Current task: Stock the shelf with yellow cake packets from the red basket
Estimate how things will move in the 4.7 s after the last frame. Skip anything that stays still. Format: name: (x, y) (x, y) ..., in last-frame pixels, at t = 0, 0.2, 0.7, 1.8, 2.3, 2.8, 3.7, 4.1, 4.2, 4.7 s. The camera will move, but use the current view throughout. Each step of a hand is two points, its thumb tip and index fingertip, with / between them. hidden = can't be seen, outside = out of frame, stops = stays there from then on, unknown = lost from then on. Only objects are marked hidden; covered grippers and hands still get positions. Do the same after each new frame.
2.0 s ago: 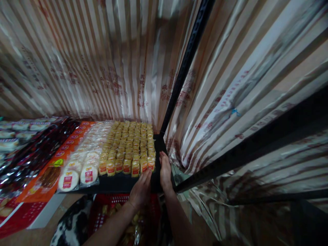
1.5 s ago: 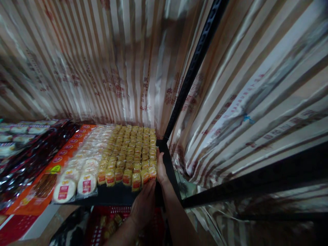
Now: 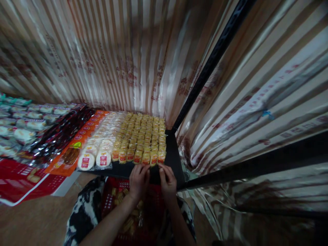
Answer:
yellow cake packet: hidden hidden hidden hidden hidden (135, 196) (172, 123) (169, 125) stops
left hand: (147, 171)/(150, 168) (147, 166)/(149, 164) (142, 166)/(145, 163) unknown
right hand: (162, 170)/(159, 165) (155, 168)/(152, 161) (159, 167)/(155, 161) unknown

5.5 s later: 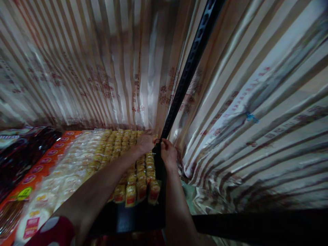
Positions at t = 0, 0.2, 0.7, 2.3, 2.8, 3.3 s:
yellow cake packet: (154, 192) (154, 192) (153, 188) (154, 141) (155, 142) hidden
left hand: (153, 141)/(157, 139) (152, 153)/(159, 150) (153, 204)/(162, 205) unknown
right hand: (163, 143)/(161, 139) (168, 159)/(166, 154) (154, 197)/(158, 186) (155, 145)/(155, 140) (154, 144)/(154, 140) (159, 149)/(161, 142)

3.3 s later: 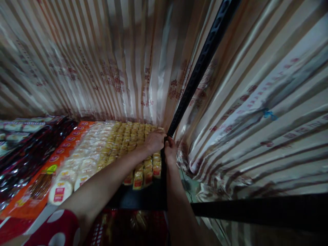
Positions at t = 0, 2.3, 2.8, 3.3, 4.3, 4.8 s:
yellow cake packet: hidden (131, 222) (144, 230) (169, 174) (162, 140) (162, 142)
right hand: (167, 142)/(168, 137) (134, 227)/(133, 219) (145, 242)/(144, 226) (172, 180)/(173, 168) (164, 144)/(165, 139) (163, 144)/(164, 140)

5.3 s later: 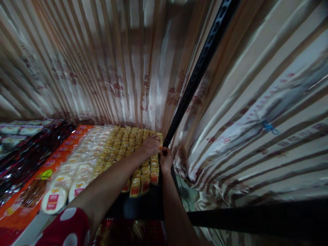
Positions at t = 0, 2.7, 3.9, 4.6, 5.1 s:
yellow cake packet: (160, 148) (159, 142) stops
yellow cake packet: hidden outside (167, 162) (161, 150) (160, 149)
left hand: (158, 148)/(159, 148) outside/(119, 244) (164, 160)/(168, 153) (159, 152)/(160, 151) unknown
right hand: (161, 151)/(161, 149) (131, 245)/(133, 232) (171, 170)/(171, 162) (163, 156)/(164, 151) (160, 156)/(162, 150)

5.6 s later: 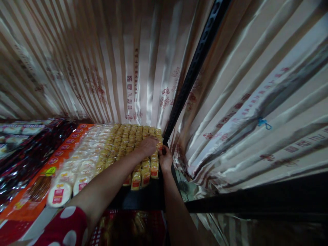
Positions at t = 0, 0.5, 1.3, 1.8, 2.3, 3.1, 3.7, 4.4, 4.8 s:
yellow cake packet: hidden hidden hidden hidden (122, 236) (142, 211) (168, 150) (161, 149) (161, 150)
left hand: (155, 147)/(159, 147) (157, 152)/(162, 152) outside unknown
right hand: (159, 150)/(161, 146) (164, 154)/(165, 148) (132, 229)/(127, 228) unknown

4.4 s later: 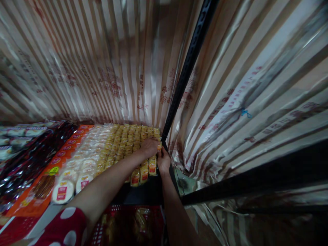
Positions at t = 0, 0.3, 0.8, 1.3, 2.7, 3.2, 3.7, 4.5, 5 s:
yellow cake packet: hidden hidden hidden hidden hidden hidden (132, 228) (161, 188) (165, 157)
right hand: (160, 150)/(161, 145) (159, 150)/(159, 145) (158, 150)/(158, 146) (163, 155)/(165, 150) (127, 220)/(129, 221) unknown

